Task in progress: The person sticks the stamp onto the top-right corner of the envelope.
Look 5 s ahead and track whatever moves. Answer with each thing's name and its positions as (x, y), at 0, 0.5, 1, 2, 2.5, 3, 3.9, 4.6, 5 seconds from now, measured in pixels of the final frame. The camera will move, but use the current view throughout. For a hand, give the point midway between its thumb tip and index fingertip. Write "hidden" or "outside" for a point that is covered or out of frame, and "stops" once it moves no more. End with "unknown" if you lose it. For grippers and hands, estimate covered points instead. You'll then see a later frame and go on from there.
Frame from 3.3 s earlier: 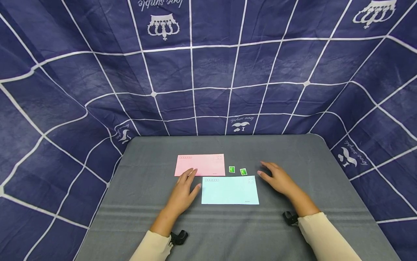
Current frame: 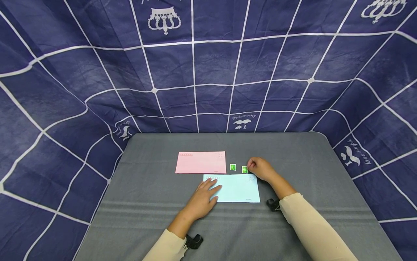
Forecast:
green postage stamp: (245, 170) (245, 169) (247, 168) (248, 176) (247, 177) stops
right hand: (248, 169) (249, 169) (251, 169) (252, 175) (251, 177) stops

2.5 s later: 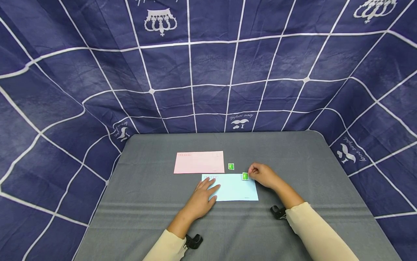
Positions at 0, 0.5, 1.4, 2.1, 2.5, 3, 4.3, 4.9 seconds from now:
right hand: (249, 176) (247, 177) (247, 177) (247, 177) (247, 177) (248, 174) (249, 169) (244, 167)

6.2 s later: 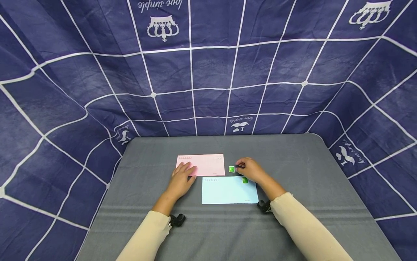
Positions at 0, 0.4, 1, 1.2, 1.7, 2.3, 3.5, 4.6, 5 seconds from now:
green postage stamp: (231, 169) (231, 169) (232, 169) (232, 169) (231, 169) (232, 168) (225, 162) (218, 159) (216, 158)
right hand: (234, 169) (233, 169) (233, 170) (233, 170) (233, 169) (234, 168) (226, 161) (219, 158) (217, 158)

